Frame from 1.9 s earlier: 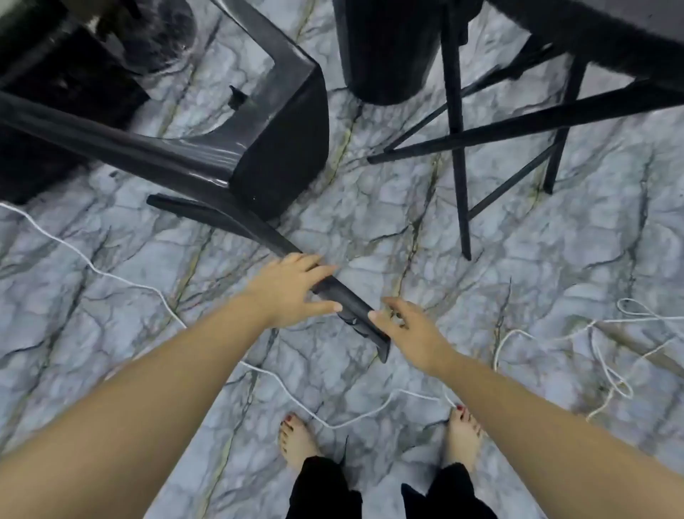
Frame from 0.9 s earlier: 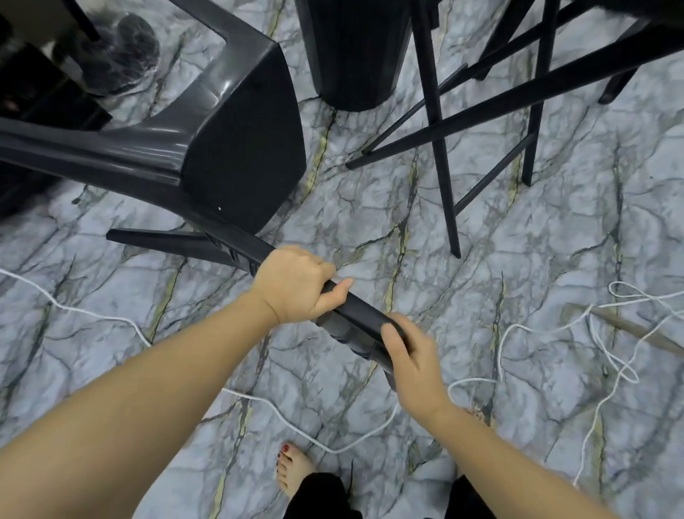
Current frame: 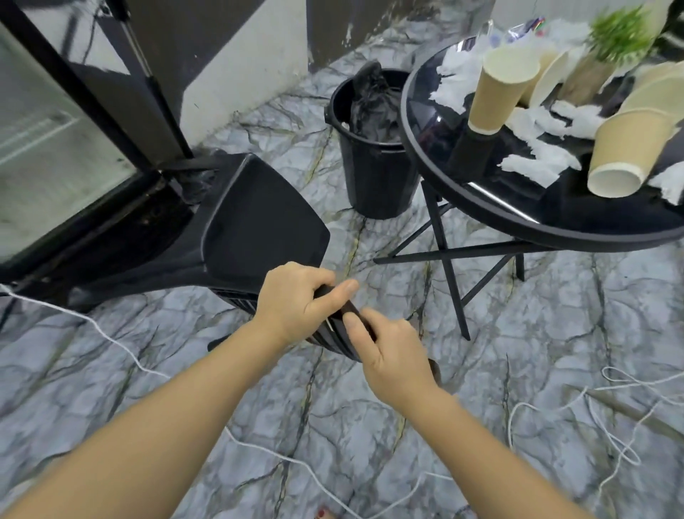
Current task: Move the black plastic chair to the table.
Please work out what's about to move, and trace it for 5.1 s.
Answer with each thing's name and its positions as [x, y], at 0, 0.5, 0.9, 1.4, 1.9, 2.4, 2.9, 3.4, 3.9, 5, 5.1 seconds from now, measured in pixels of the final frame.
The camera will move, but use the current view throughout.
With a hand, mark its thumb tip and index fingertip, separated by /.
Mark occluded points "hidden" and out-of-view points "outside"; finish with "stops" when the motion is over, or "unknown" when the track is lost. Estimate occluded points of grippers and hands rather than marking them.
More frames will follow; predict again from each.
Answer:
black plastic chair: [256, 257] [215, 263] [239, 271] [257, 268] [222, 272] [194, 257] [196, 282] [335, 359] [409, 319] [322, 405] [319, 403]
left hand: [355, 273]/[310, 302] [258, 243]/[219, 265] [162, 134]/[137, 183] [91, 133]/[127, 188] [126, 224]/[93, 217] [23, 118]/[4, 153] outside [191, 9]/[173, 109] outside/[300, 85] [74, 393]/[149, 336] [74, 385]/[150, 333]
right hand: [350, 315]/[364, 343] [311, 327]/[322, 362] [275, 246]/[358, 297] [430, 236]/[412, 266] [395, 221]/[390, 263] [331, 140]/[332, 198] [306, 76]/[359, 183] outside outside outside outside

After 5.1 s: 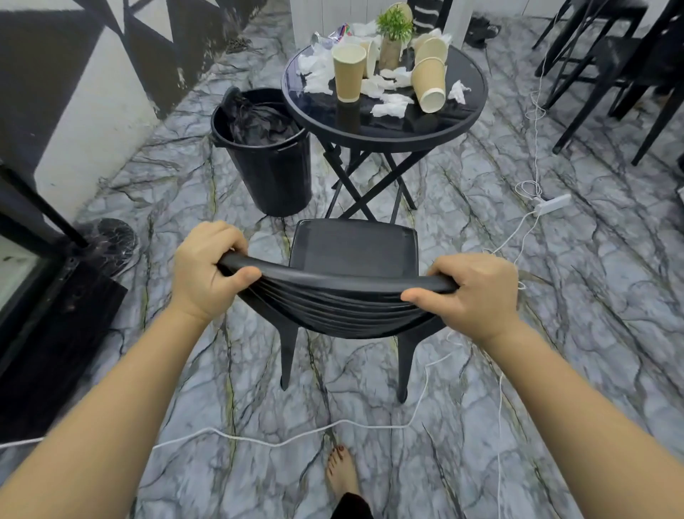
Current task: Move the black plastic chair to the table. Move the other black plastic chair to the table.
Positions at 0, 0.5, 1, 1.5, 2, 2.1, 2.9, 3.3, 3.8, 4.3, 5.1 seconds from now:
black plastic chair: [347, 300] [347, 296] [337, 280] [328, 278] [341, 275] stops
left hand: [256, 247]/[244, 256] [258, 251]/[244, 238] [242, 210]/[230, 210] [217, 208]/[214, 201] [324, 206]/[320, 194] [359, 205]/[358, 189] [668, 148]/[653, 135] [664, 106]/[649, 98] [582, 28]/[573, 22] [568, 1]/outside outside
right hand: [404, 277]/[440, 287] [406, 282]/[442, 293] [369, 254]/[419, 279] [336, 255]/[387, 275] [388, 231]/[388, 231] [417, 221]/[415, 221] outside [677, 107]/[667, 105] [600, 29]/[594, 31] outside outside

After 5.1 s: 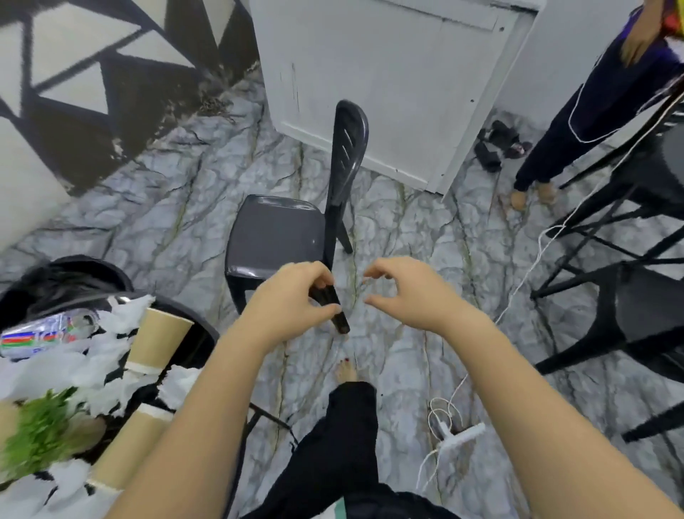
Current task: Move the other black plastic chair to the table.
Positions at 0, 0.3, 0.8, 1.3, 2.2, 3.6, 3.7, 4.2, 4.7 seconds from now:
black plastic chair: [305, 225] [305, 225] [305, 225] [322, 191] [323, 195] [285, 187] [285, 192] [276, 208] [299, 211]
left hand: [341, 307]/[333, 287] [349, 176]/[338, 166] [333, 92]/[320, 96] [368, 116]/[345, 138] [360, 145]/[347, 184] [251, 132]/[278, 176] [248, 139]/[278, 180] [254, 159]/[283, 212] [327, 170]/[333, 208]
right hand: [364, 297]/[366, 276] [369, 159]/[370, 148] [333, 86]/[325, 82] [365, 105]/[345, 121] [356, 114]/[349, 126] [226, 94]/[218, 97] [222, 101]/[209, 105] [221, 115]/[206, 129] [296, 138]/[277, 153]

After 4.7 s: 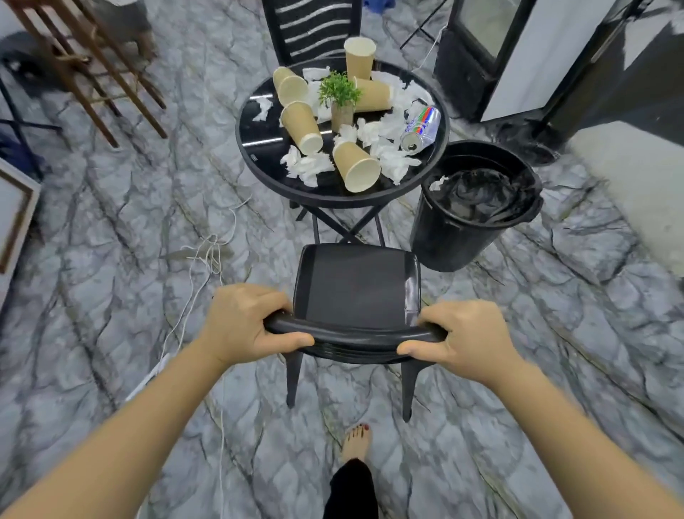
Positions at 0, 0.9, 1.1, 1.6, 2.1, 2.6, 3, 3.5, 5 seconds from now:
black plastic chair: [355, 321] [355, 354] [356, 352] [355, 341] [350, 316] [345, 324] [347, 323] [337, 322] [337, 322]
left hand: [311, 326]/[287, 314] [258, 352]/[228, 317] [251, 357]/[234, 332] [250, 341]/[234, 335] [230, 314]/[212, 310] [235, 333]/[219, 328] [238, 336]/[236, 317] [401, 349]/[406, 342] [655, 154]/[638, 146]
right hand: [401, 337]/[435, 338] [448, 363]/[461, 333] [455, 361]/[456, 348] [461, 334]/[473, 365] [461, 298]/[469, 325] [430, 327]/[431, 319] [432, 330]/[431, 325] [448, 349]/[438, 329] [683, 132]/[657, 125]

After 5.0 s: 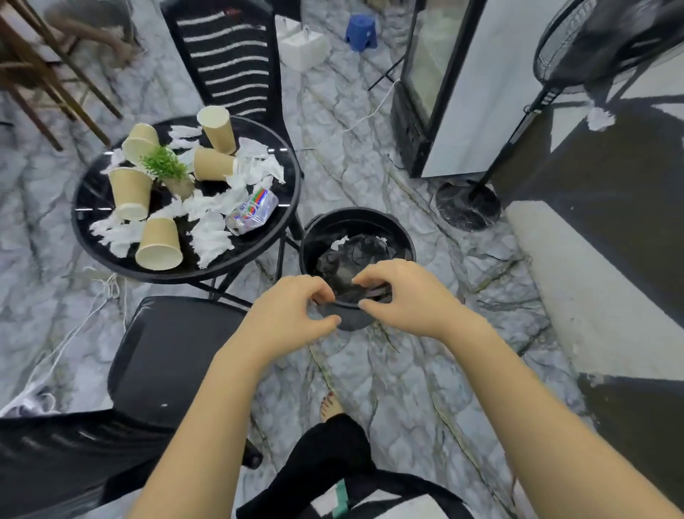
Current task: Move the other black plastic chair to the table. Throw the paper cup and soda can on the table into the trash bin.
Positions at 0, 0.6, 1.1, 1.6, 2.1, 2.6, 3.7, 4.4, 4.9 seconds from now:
brown paper cup: [217, 128] [217, 128] [217, 128] [218, 129] [229, 118] [332, 129] [366, 261] [365, 267] [365, 267]
brown paper cup: [215, 165] [215, 165] [215, 165] [212, 164] [210, 152] [273, 139] [341, 288] stops
left hand: [337, 318]/[333, 302] [290, 199]/[282, 194] [230, 139]/[209, 145] [233, 145]/[184, 149] [226, 131]/[176, 122] [289, 124]/[247, 88] [356, 235]/[346, 223] [280, 153]/[274, 147] [173, 209]/[156, 206]
right hand: [361, 301]/[355, 284] [303, 180]/[294, 175] [231, 117]/[224, 102] [211, 133]/[209, 97] [217, 113]/[221, 85] [311, 111]/[327, 84] [368, 234]/[376, 224] [290, 132]/[285, 125] [259, 215]/[240, 200]

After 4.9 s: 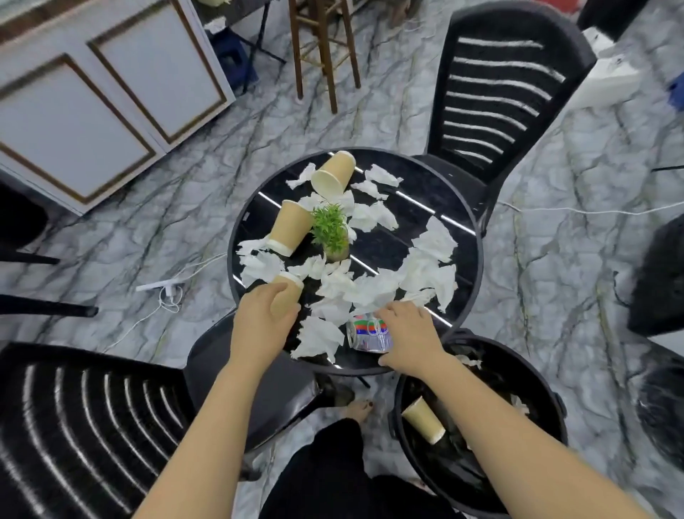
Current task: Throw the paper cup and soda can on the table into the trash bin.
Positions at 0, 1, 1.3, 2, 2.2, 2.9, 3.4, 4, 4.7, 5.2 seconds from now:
brown paper cup: [283, 295] [315, 283] [431, 320] [471, 389] [469, 373] [477, 369] stops
brown paper cup: [290, 227] [290, 227] [290, 227] [290, 227] [290, 227] [290, 227] [290, 227] [292, 222] [269, 188] [421, 229]
brown paper cup: [333, 174] [333, 174] [333, 174] [333, 174] [333, 174] [333, 174] [333, 174] [332, 178] [361, 145] [529, 264]
crushed soda can: [370, 333] [415, 310] [521, 371] [527, 422] [511, 415] [506, 407] [502, 398] stops
left hand: [297, 305]/[287, 287] [328, 324]/[297, 264] [439, 369]/[435, 296] [479, 423]/[483, 370] [475, 423]/[477, 376] [512, 384]/[522, 367] [325, 240]/[324, 228] [303, 220]/[283, 199] [288, 203]/[257, 168] [434, 264]/[422, 194]
right hand: [382, 355]/[376, 315] [426, 333]/[421, 312] [519, 393]/[526, 379] [511, 439]/[527, 431] [494, 442]/[522, 426] [548, 397]/[555, 377] [386, 209]/[385, 193] [354, 172]/[319, 155] [360, 167]/[361, 122] [499, 283]/[551, 250]

